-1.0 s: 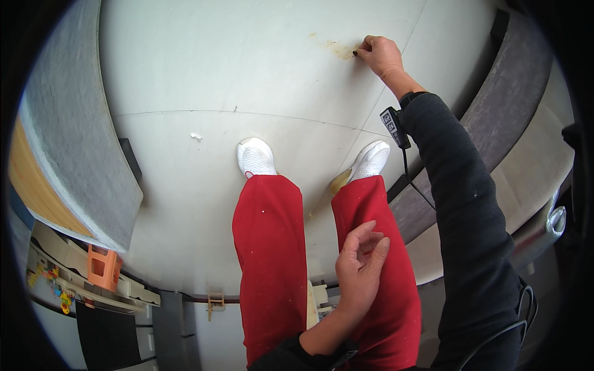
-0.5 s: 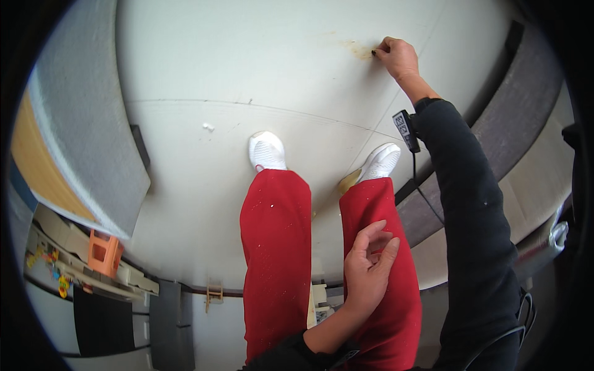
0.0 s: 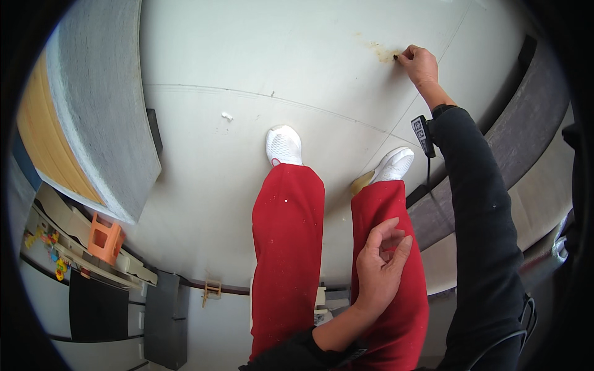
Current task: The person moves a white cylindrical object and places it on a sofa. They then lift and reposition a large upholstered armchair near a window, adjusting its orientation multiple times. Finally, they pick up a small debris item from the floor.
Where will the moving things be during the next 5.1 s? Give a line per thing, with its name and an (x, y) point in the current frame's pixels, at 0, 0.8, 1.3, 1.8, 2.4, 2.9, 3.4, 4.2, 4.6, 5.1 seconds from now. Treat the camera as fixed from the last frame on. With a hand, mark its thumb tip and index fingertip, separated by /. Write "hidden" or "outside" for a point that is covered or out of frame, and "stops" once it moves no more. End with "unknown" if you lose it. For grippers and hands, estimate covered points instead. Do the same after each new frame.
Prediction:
small dark debris piece: (395, 57) (369, 132) (412, 192) hidden hidden hidden hidden hidden hidden hidden
small white paper scrap: (226, 116) (221, 114) (369, 258) hidden hidden hidden hidden hidden hidden hidden
left hand: (407, 238)/(396, 219) (227, 112)/(218, 114) (344, 222)/(339, 205) unknown
right hand: (395, 56)/(400, 57) (370, 131)/(374, 132) (417, 199)/(416, 196) unknown

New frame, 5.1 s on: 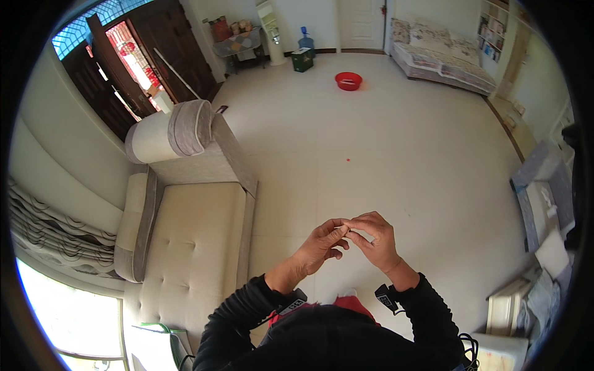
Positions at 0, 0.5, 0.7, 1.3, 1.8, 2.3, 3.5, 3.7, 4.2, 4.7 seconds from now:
purple flat mop with long handle: (186, 84) (186, 84) (186, 84) (186, 84) (186, 84) (186, 84) (184, 82) (185, 84) (186, 72) (206, 60)
left hand: (341, 225)/(350, 226) (256, 145)/(258, 149) (251, 128)/(254, 132) (239, 174)/(240, 178) (254, 171)/(256, 176) (260, 150)/(262, 151) (229, 106)/(229, 112) (242, 96)/(245, 100) (269, 78)/(273, 80) (286, 78)/(290, 81)
right hand: (347, 234)/(346, 224) (337, 143)/(340, 145) (346, 136)/(349, 140) (286, 94)/(290, 96) (229, 86)/(230, 89) (202, 78)/(201, 79) (170, 71)/(171, 72) (168, 71)/(170, 73) (174, 61)/(177, 63) (195, 38)/(196, 44)

